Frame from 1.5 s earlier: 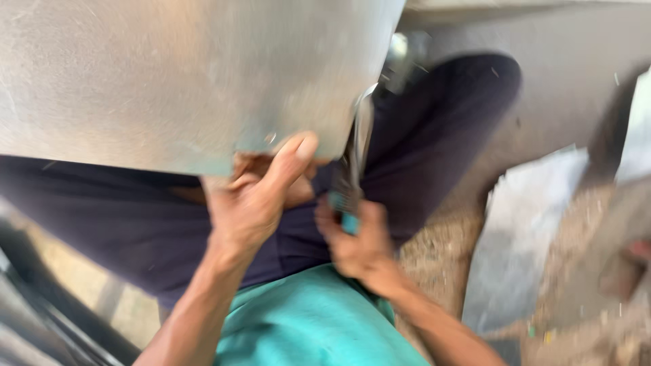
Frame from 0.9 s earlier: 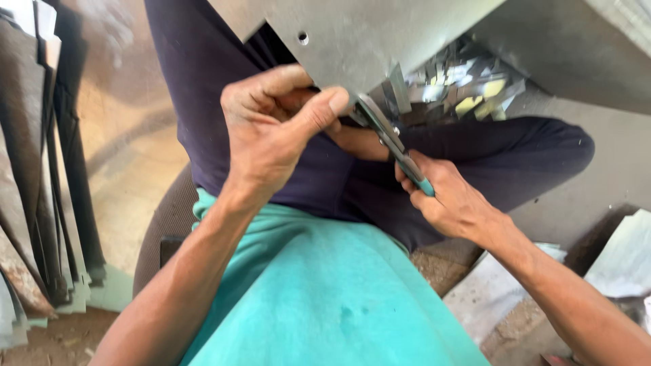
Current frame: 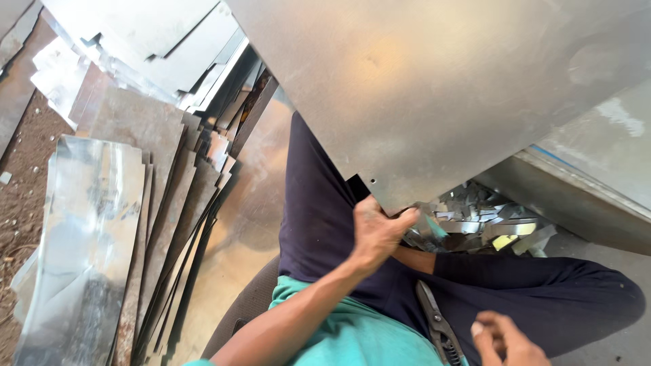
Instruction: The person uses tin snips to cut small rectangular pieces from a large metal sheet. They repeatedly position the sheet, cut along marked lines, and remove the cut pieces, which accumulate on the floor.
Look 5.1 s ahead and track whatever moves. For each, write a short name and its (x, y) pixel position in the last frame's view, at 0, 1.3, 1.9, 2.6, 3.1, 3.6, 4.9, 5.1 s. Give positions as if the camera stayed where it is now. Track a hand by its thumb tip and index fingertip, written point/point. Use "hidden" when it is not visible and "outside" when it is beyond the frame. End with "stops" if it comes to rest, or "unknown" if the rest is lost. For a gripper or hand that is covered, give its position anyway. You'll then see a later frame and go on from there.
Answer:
large metal sheet: (427, 81) (455, 103) (646, 106) outside (490, 153) (535, 250) stops
left hand: (417, 205)/(411, 197) (303, 186)/(293, 166) (337, 144)/(323, 126) outside/(449, 17) (431, 257)/(421, 276) (403, 225)/(405, 239) (498, 286)/(590, 313) (506, 289)/(584, 309)
right hand: (475, 325)/(479, 318) (486, 241)/(490, 251) (455, 256)/(449, 232) (602, 260)/(590, 264) outside outside (447, 293)/(449, 282) (481, 332)/(481, 324)

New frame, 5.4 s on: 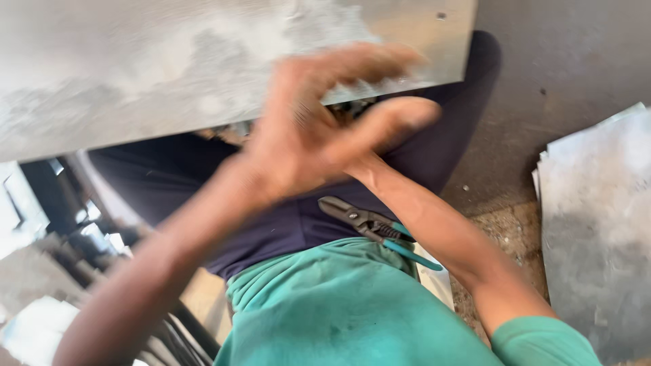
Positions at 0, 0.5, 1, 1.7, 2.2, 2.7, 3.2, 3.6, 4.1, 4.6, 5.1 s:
large metal sheet: (203, 61) (203, 61) (203, 61) (203, 61) (203, 61) (235, 88) (158, 153) (126, 174) (160, 155) (213, 95) (241, 96)
teal-handled tin snips: (373, 227) (373, 227) (373, 227) (373, 227) (373, 227) (374, 217) (290, 215) (223, 205) (284, 181) (342, 172) (356, 173)
small notched metal marking gauge: hidden (443, 115) (336, 120) (437, 92) (415, 120) (398, 141) stops
left hand: (409, 135)/(410, 100) (316, 113)/(368, 59) (332, 115)/(381, 58) (313, 162)/(383, 63) (316, 172)/(384, 75) (357, 87)/(365, 87) (227, 216)/(218, 201) (225, 219)/(236, 205) (193, 207)/(201, 199) (307, 123)/(315, 124) (322, 132)/(324, 125)
right hand: (310, 126)/(306, 116) (435, 121)/(442, 107) (373, 89)/(380, 77) (417, 105)/(425, 99) (441, 96)/(438, 107) (423, 251)/(429, 226) (402, 238)/(375, 215) (348, 217)/(335, 198) (393, 204)/(380, 200) (348, 242)/(332, 205) (349, 226)/(339, 215)

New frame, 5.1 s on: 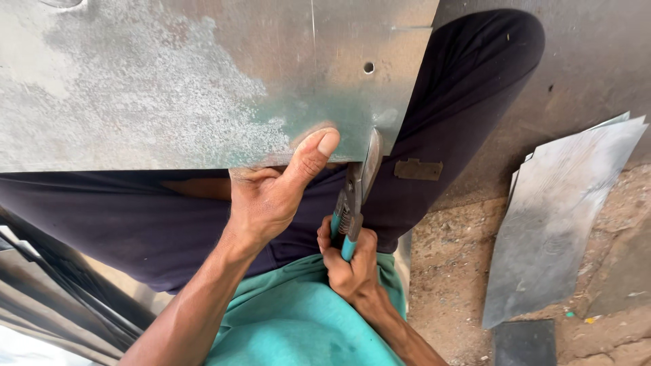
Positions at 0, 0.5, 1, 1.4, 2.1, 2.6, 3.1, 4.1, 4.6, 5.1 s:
large metal sheet: (203, 81) (193, 65) (174, 51) outside outside (93, 93) (120, 101) (154, 71) (190, 43) (225, 37)
teal-handled tin snips: (355, 198) (358, 185) (363, 144) (380, 166) (351, 139) (414, 213) (287, 191) (320, 164) (392, 156) (393, 140)
left hand: (324, 147)/(324, 132) (317, 156)/(324, 151) (300, 164)/(298, 151) (326, 89)/(327, 80) (380, 83)/(371, 60) (178, 167)/(182, 131) (238, 168)/(219, 143) (210, 153)/(205, 126) (314, 99)/(329, 84) (310, 88)/(296, 63)
right hand: (331, 250)/(320, 232) (322, 230)/(319, 214) (328, 189)/(327, 190) (346, 244)/(325, 185) (317, 206)/(306, 200) (445, 254)/(418, 213) (391, 221)/(362, 175) (410, 215)/(391, 194) (375, 230)/(357, 195) (379, 203)/(368, 197)

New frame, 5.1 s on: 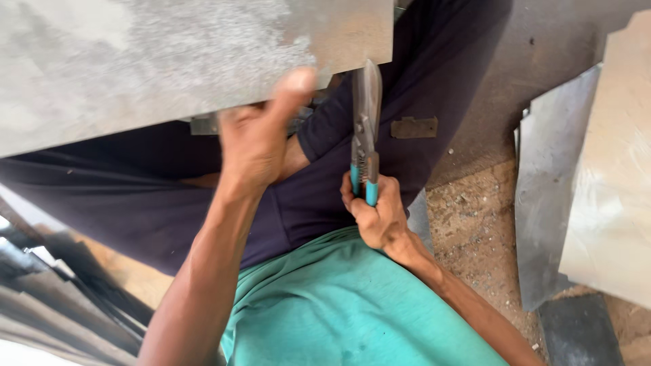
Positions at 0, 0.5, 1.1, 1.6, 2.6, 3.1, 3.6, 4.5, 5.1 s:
large metal sheet: (183, 59) (153, 53) (136, 65) (112, 65) (119, 42) outside outside outside outside
teal-handled tin snips: (365, 140) (377, 158) (368, 121) (318, 148) (418, 87) (291, 156) (207, 132) (223, 152) (325, 238)
left hand: (272, 98)/(258, 76) (180, 92)/(203, 92) (216, 94)/(255, 89) (287, 79)/(290, 63) outside (41, 179)/(71, 159) outside/(40, 174) (174, 139)/(173, 117) (174, 173)/(156, 146)
right hand: (360, 204)/(348, 200) (411, 221)/(382, 196) (415, 175)/(399, 163) (303, 223)/(292, 202) (452, 158)/(438, 136) (317, 200)/(305, 178) (269, 172)/(255, 155) (231, 224)/(232, 215) (368, 245)/(376, 221)

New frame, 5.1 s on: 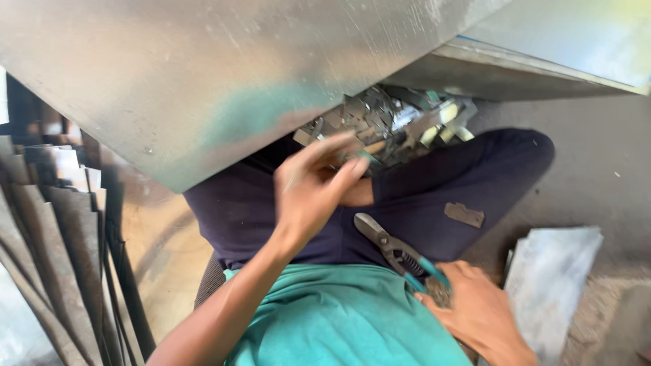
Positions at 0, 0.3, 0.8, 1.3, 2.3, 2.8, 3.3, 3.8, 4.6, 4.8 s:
large metal sheet: (224, 66) (224, 66) (222, 25) (247, 59) (348, 72) (347, 59) (336, 52) (355, 51) (350, 85) (394, 86)
teal-handled tin snips: (401, 255) (421, 226) (421, 226) (421, 226) (421, 226) (421, 226) (421, 226) (421, 226) (409, 237) (481, 271)
small notched metal marking gauge: (464, 215) (464, 215) (464, 215) (464, 215) (454, 129) (461, 103) (466, 83) (456, 122) (443, 170) (443, 170)
left hand: (348, 149)/(339, 124) (199, 116)/(183, 100) (62, 127)/(65, 121) (171, 202)/(158, 192) (407, 139)/(404, 151) (396, 131)/(399, 146) (395, 141)/(397, 141) (388, 148)/(380, 130) (322, 170)/(326, 159) (393, 128)/(389, 125)
right hand: (435, 275)/(445, 256) (437, 266)/(447, 244) (428, 71)/(408, 73) (394, 176)/(389, 179) (479, 148)/(472, 141) (523, 140)/(510, 129) (499, 103)/(503, 95) (521, 80)/(516, 64) (434, 280)/(433, 263) (453, 280)/(446, 267)

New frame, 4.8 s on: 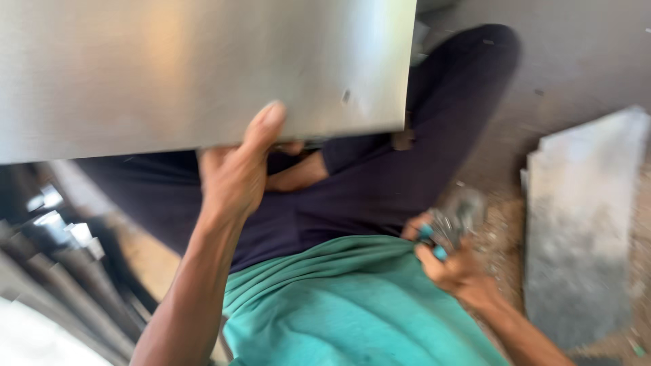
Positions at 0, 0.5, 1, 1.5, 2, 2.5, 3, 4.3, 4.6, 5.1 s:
large metal sheet: (203, 71) (247, 46) (240, 50) (44, 116) (56, 127) (56, 115) (36, 129) outside outside outside
teal-handled tin snips: (448, 229) (387, 152) (386, 163) (271, 215) (206, 202) (204, 200) (154, 193) (213, 197) (187, 173) (158, 156)
left hand: (274, 107)/(280, 101) (346, 84)/(356, 87) (351, 73)/(366, 70) (53, 209)/(56, 205) (116, 216)/(128, 207) (127, 218)/(138, 219) (107, 224)/(117, 226) (68, 224)/(80, 209) (81, 227)/(74, 208) (45, 241)/(36, 227)
right hand: (422, 243)/(413, 230) (387, 221)/(366, 187) (381, 221)/(364, 204) (332, 248)/(307, 219) (274, 233)/(255, 210) (257, 220)/(258, 216) (217, 222)/(216, 211) (289, 209)/(265, 191) (266, 174)/(254, 160) (236, 140)/(238, 136)

